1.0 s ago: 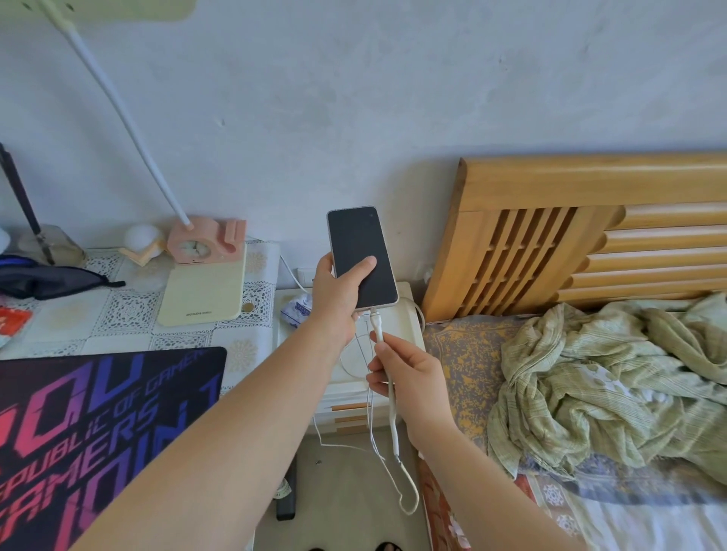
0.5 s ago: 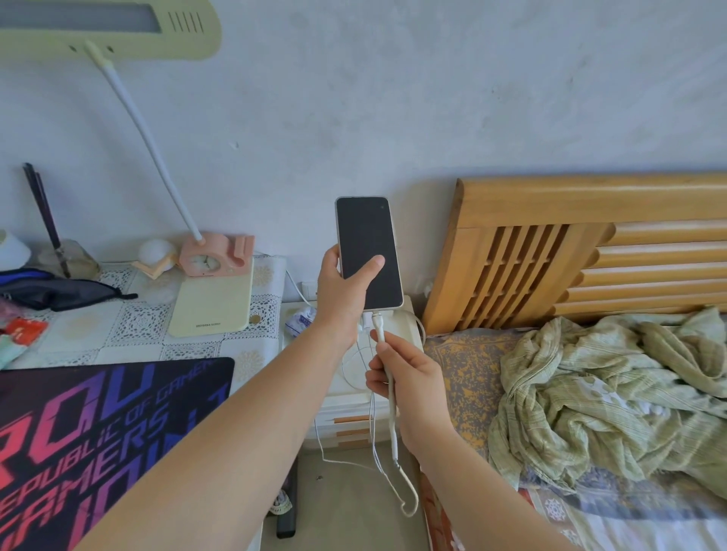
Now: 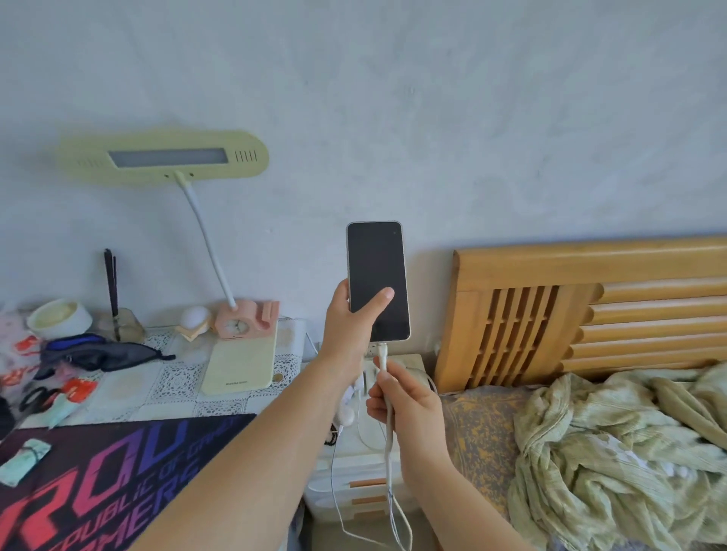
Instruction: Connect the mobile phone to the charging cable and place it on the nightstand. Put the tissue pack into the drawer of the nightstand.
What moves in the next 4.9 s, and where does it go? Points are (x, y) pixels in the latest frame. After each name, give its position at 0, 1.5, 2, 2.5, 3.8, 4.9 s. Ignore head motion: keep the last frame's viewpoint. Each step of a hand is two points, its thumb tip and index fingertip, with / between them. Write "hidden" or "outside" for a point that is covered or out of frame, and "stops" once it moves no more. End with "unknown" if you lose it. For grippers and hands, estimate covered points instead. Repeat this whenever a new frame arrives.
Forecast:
black-screened smartphone: (377, 281) (376, 226) (397, 330) (418, 424) (413, 408) (413, 408)
white phone charging cable: (389, 454) (374, 396) (393, 497) outside outside (439, 520)
left hand: (391, 291)/(378, 278) (335, 210)/(376, 212) (377, 319)/(399, 321) (401, 410)/(417, 413) (401, 444)/(409, 448) (328, 383)/(321, 381)
right hand: (382, 374)/(368, 370) (368, 326)/(356, 310) (389, 405)/(383, 392) (419, 474)/(412, 459) (421, 456)/(421, 460) (327, 392)/(338, 384)

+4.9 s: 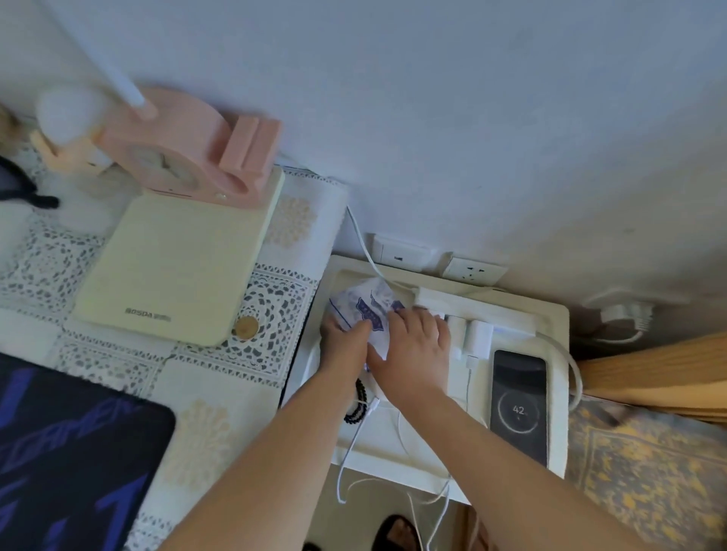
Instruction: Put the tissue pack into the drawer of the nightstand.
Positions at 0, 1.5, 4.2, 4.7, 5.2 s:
white and purple tissue pack: (366, 311) outside (354, 505) (353, 491) (359, 466)
left hand: (371, 326)/(361, 308) (375, 529)/(385, 531) unknown
right hand: (366, 342)/(391, 323) outside (383, 527)/(385, 512) (376, 520)/(387, 497) outside

